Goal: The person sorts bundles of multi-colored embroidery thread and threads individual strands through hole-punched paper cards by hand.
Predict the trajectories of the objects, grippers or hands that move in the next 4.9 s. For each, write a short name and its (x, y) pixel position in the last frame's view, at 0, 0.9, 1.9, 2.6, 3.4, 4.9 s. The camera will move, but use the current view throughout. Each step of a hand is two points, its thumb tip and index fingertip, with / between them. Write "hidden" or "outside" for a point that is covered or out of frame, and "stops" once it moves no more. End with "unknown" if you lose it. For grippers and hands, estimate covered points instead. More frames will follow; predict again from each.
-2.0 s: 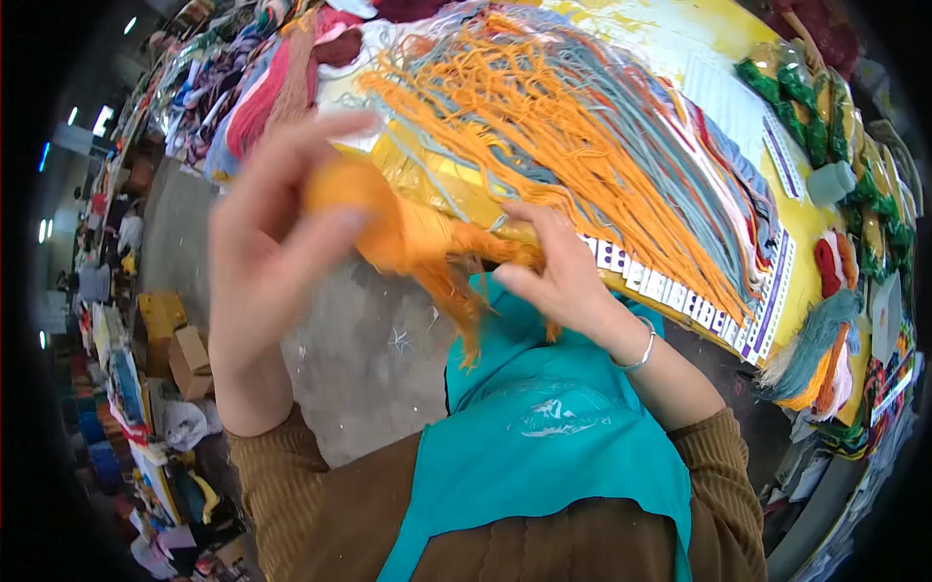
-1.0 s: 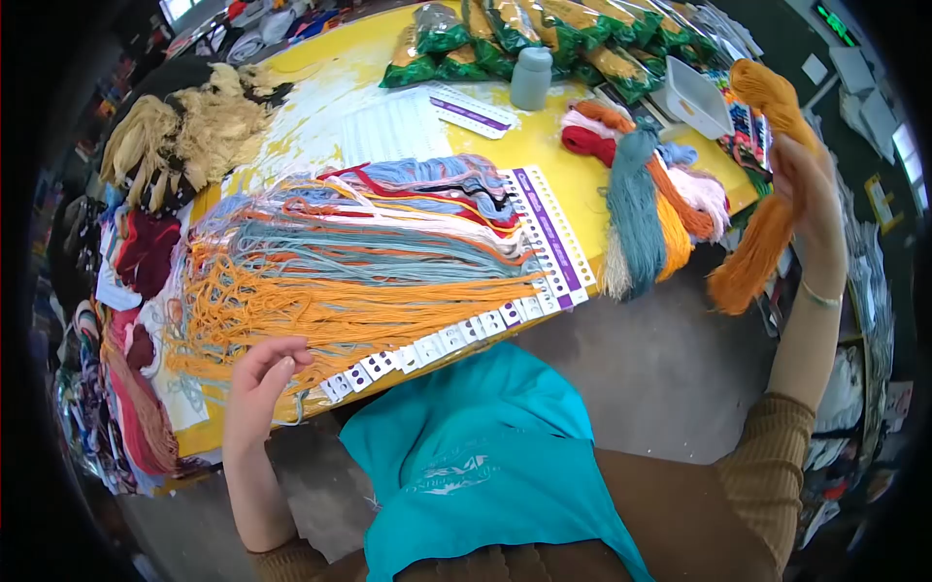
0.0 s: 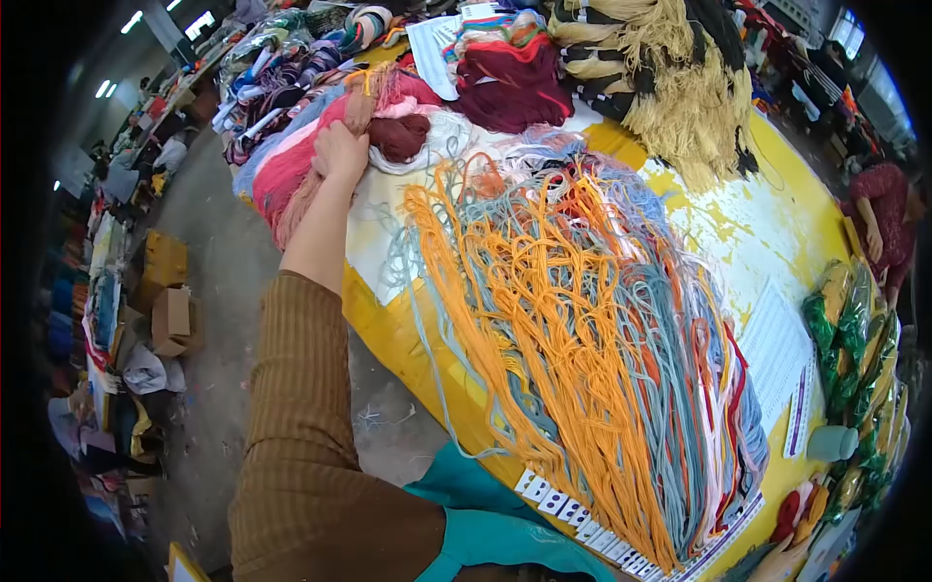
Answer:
pinkish-brown thread skein: (344, 138) (266, 271) (438, 537) (503, 533) (411, 493) (359, 472)
left hand: (353, 134)/(339, 134) (254, 236)/(291, 235) (421, 509)/(440, 491) (447, 536)/(454, 527) (371, 513)/(357, 492) (315, 485)/(315, 465)
right hand: (792, 533)/(819, 528) (800, 492)/(808, 473) (443, 524)/(426, 503) (451, 563)/(457, 566) (401, 559)/(412, 555) (407, 466)/(402, 438)

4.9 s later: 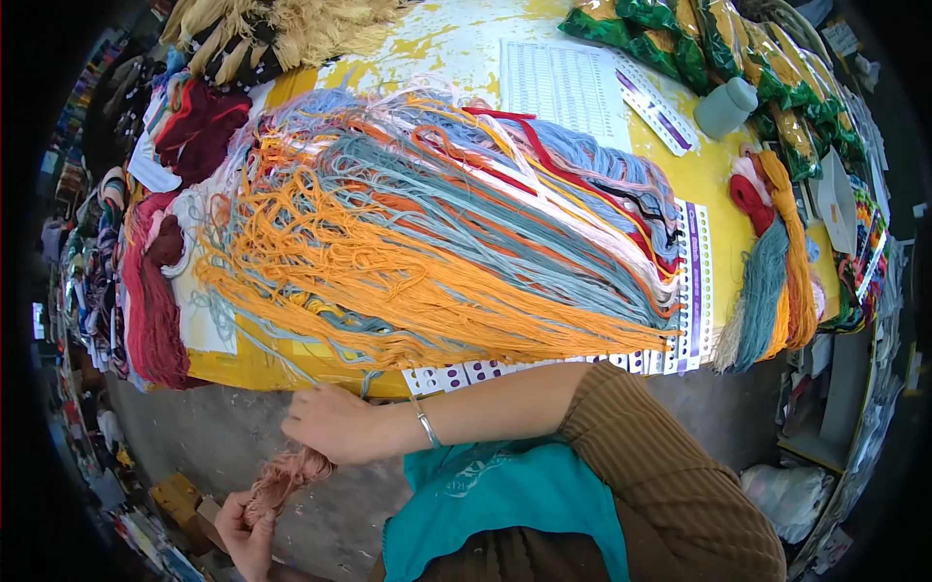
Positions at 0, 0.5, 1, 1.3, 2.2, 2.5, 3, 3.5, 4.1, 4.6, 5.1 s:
pinkish-brown thread skein: (284, 477) (286, 491) (264, 485) (259, 476) (223, 468) (240, 568) (278, 484) (280, 462) (280, 460) (260, 484) (307, 487)
left hand: (265, 509)/(259, 495) (304, 507)/(281, 478) (251, 518)/(250, 497) (251, 486)/(257, 464) (248, 491)/(244, 461) (216, 569)/(203, 519) (245, 467)/(269, 443) (275, 456)/(269, 422) (246, 455)/(256, 467) (197, 500)/(195, 489) (351, 452)/(358, 422)
right hand: (316, 446)/(287, 428) (321, 488)/(316, 475) (303, 463)/(305, 449) (265, 496)/(209, 449) (217, 446)/(212, 430) (238, 458)/(219, 439) (281, 470)/(282, 466) (296, 443)/(299, 444) (349, 327)/(362, 361) (858, 90)/(849, 86) (415, 427)/(399, 406)

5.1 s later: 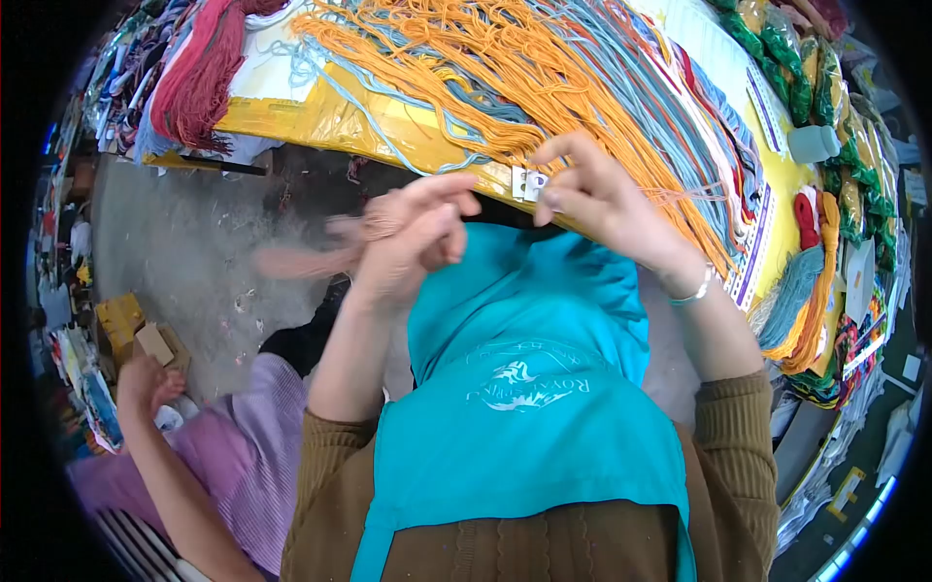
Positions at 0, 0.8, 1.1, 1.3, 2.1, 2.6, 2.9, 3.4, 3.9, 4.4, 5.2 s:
pinkish-brown thread skein: (342, 244) (462, 174) (459, 169) (461, 167) (473, 163) (449, 137) (306, 116) (374, 125) (428, 154) (434, 148) (435, 145)
left hand: (448, 204)/(465, 180) (523, 179)/(524, 178) (511, 174)/(515, 178) (512, 174)/(523, 181) (529, 173)/(535, 195) (509, 147)/(484, 161) (262, 49)/(264, 52) (348, 58)/(423, 43) (436, 102)/(501, 100) (476, 112)/(503, 99) (472, 114)/(493, 101)
right hand: (554, 196)/(543, 169) (539, 172)/(541, 175) (536, 173)/(539, 174) (537, 172)/(537, 174) (520, 163)/(537, 166) (525, 159)/(530, 155) (529, 171)/(532, 156) (504, 141)/(505, 136) (509, 113)/(506, 119) (502, 119)/(500, 124) (511, 115)/(508, 116)

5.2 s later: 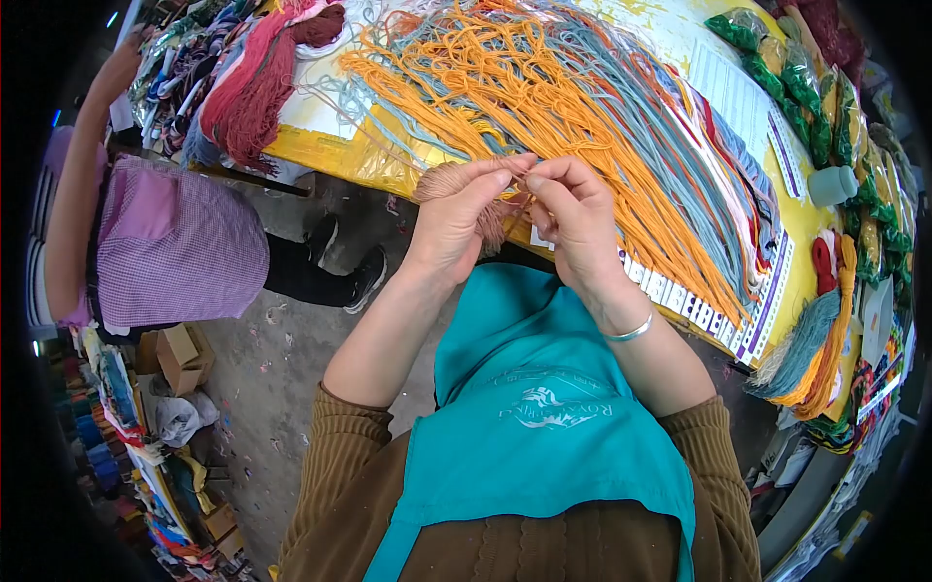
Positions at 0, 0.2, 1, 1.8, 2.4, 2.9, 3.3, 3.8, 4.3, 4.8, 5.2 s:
pinkish-brown thread skein: (469, 201) (466, 202) (331, 291) (491, 235) (506, 219) (494, 210) (525, 211) (364, 165) (460, 216) (494, 231) (495, 226)
left hand: (502, 175)/(521, 162) (495, 173)/(511, 172) (247, 268)/(253, 259) (544, 236)/(547, 246) (556, 228)/(565, 227) (546, 220)/(552, 227) (574, 225)/(572, 248) (326, 90)/(317, 107) (443, 155)/(497, 143) (510, 191)/(556, 185) (519, 200)/(560, 189)
right hand: (535, 178)/(533, 178) (546, 177)/(540, 178) (878, 318)/(877, 323) (568, 252)/(564, 238) (577, 233)/(578, 232) (568, 235)/(575, 231) (566, 217)/(572, 221) (574, 231)/(575, 216) (547, 219)/(546, 212) (554, 215)/(548, 215) (563, 214)/(559, 217)

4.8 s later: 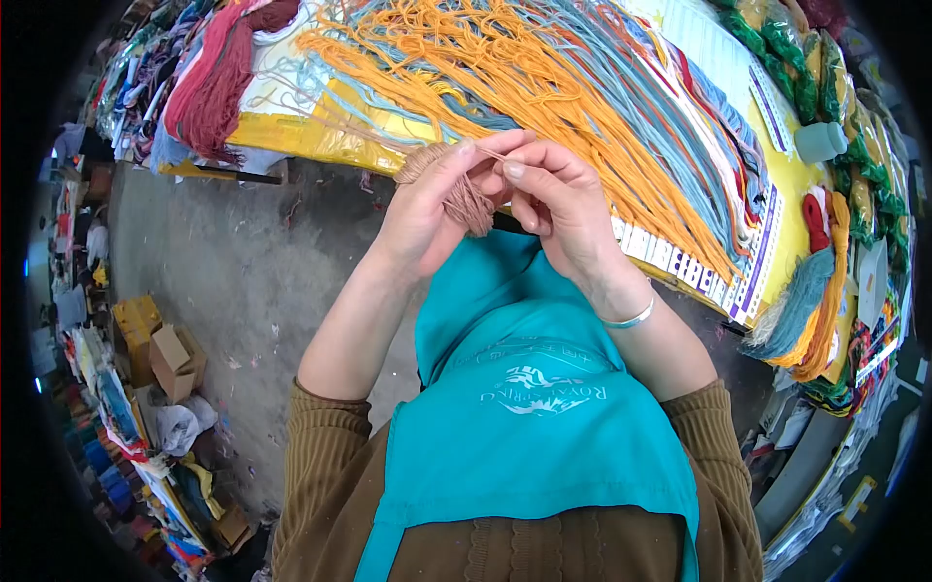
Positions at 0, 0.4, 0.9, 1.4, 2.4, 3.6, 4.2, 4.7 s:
pinkish-brown thread skein: (451, 189) (451, 183) (282, 207) (237, 246) (497, 184) (393, 169) (254, 176) (158, 261)
hole-punched paper card: (557, 206) (557, 206) (557, 206) (557, 206) (567, 206) (561, 206) (556, 209) (516, 202)
left hand: (464, 144)/(517, 136) (473, 152)/(521, 138) (187, 189)/(190, 198) (281, 175)/(299, 141) (558, 199)/(567, 206) (379, 91)/(362, 109) (170, 111)/(205, 80) unknown
right hand: (514, 166)/(508, 166) (524, 164)/(519, 167) (853, 225)/(848, 239) (758, 179)/(755, 163) (574, 198)/(576, 201) (571, 192)/(570, 185) (569, 194)/(565, 184) (534, 197)/(531, 180)

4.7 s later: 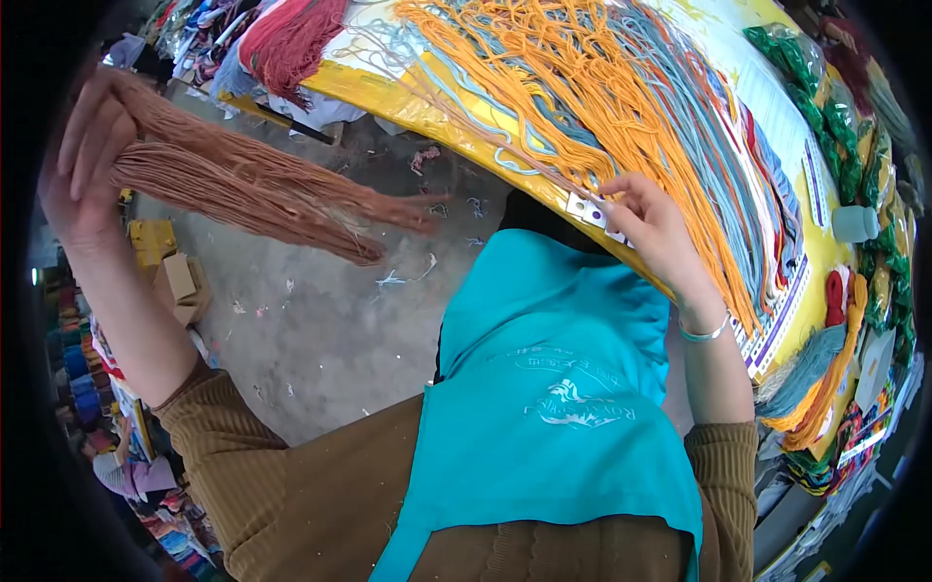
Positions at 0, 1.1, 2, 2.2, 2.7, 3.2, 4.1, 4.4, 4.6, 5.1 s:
pinkish-brown thread skein: (218, 167) (465, 223) (486, 237) (480, 245) (481, 252) (471, 238) (477, 173) (549, 190) (568, 211) (574, 206)
spread of orange and blue threads: (626, 116) (626, 116) (626, 116) (626, 116) (626, 116) (600, 76) (611, 86) (627, 124) stops
right hand: (606, 211)/(605, 195) (529, 190)/(529, 158) (569, 261)/(566, 243) (596, 235)/(588, 223) (470, 187)/(455, 168) (469, 115)/(470, 115) (574, 56)/(577, 50) (580, 191)/(578, 186) (596, 208)/(591, 205) (638, 226)/(636, 223)

